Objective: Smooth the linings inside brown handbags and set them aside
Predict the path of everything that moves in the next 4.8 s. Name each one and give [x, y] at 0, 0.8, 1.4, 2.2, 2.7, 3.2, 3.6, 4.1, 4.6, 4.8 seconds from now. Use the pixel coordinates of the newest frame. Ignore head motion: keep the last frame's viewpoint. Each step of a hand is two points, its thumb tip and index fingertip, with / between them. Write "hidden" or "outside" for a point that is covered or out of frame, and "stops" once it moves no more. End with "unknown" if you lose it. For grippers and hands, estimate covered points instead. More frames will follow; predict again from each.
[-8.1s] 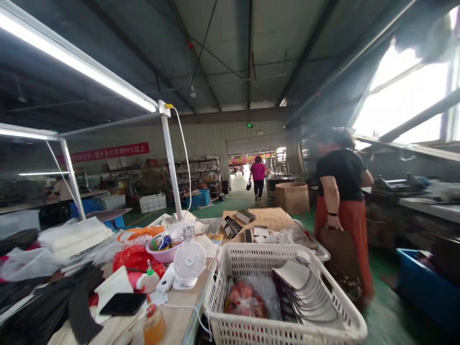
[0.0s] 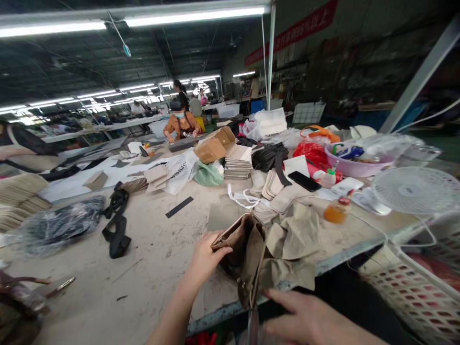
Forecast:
brown handbag: [244, 257] [250, 265] [254, 271] [258, 274] [258, 275] [257, 273] [255, 273] [253, 271] [256, 263] [258, 261]
left hand: [229, 248]/[229, 235] [237, 255]/[233, 237] [230, 261]/[235, 253] [236, 259]/[242, 251] [238, 257]/[243, 254] [238, 256]/[243, 254] [237, 252]/[234, 236] [237, 245]/[234, 228] [235, 241]/[234, 227] [235, 241]/[234, 226]
right hand: outside [241, 248]/[239, 250] [252, 251]/[250, 254] [255, 257]/[246, 252] [254, 254]/[251, 255] [250, 252]/[248, 256] [247, 240]/[249, 246] [247, 234]/[250, 240] [257, 230]/[261, 234] [256, 226]/[262, 230]

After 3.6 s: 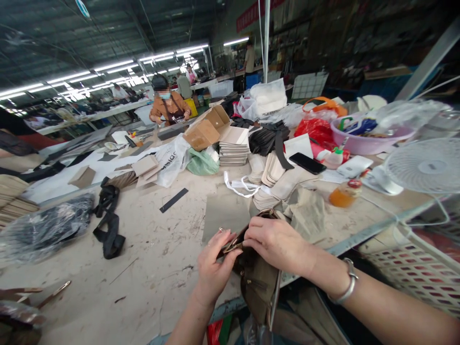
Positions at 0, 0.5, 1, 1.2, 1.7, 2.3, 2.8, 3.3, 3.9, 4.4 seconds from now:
brown handbag: [257, 276] [256, 274] [259, 264] [260, 262] [257, 259] [261, 257] [265, 252] stops
left hand: [237, 251]/[232, 234] [237, 244]/[231, 226] [233, 240]/[231, 224] [234, 239]/[231, 223] [237, 238]/[228, 220] [245, 231]/[246, 224] [244, 227]/[245, 225] [245, 227]/[246, 230] [248, 215]/[244, 226] [252, 217]/[256, 206]
right hand: [247, 239]/[250, 244] [246, 232]/[251, 237] [258, 226]/[263, 230] [257, 222]/[263, 225] [256, 216]/[263, 220] [256, 214]/[262, 219] [262, 212]/[267, 215] [261, 208]/[266, 212] [267, 213]/[266, 211] [266, 202]/[267, 205]

